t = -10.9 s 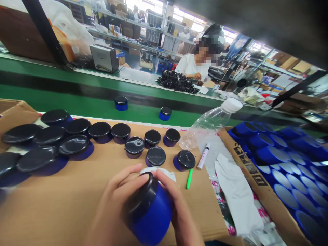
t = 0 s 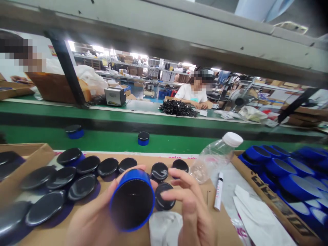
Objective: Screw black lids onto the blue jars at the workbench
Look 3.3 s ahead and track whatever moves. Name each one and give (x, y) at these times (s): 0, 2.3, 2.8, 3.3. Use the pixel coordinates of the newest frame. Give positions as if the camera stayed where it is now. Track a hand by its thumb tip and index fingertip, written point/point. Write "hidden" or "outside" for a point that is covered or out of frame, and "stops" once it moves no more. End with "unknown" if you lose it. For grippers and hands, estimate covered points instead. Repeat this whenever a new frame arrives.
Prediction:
blue jar with black lid: (132, 200) hidden hidden (153, 208)

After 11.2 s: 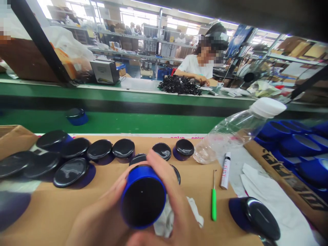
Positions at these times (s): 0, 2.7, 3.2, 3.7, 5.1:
blue jar with black lid: (143, 197) (146, 200) (147, 200) (148, 204) (150, 204)
right hand: (127, 241)/(153, 159) (147, 214)/(147, 162) (152, 201)/(146, 168) (160, 195)/(148, 164) unknown

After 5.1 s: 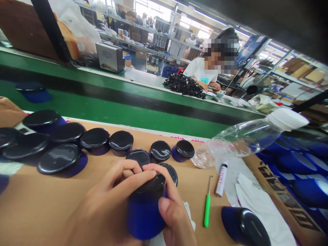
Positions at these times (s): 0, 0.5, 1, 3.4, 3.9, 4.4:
blue jar with black lid: (147, 206) (146, 207) (146, 207) hidden hidden (139, 227)

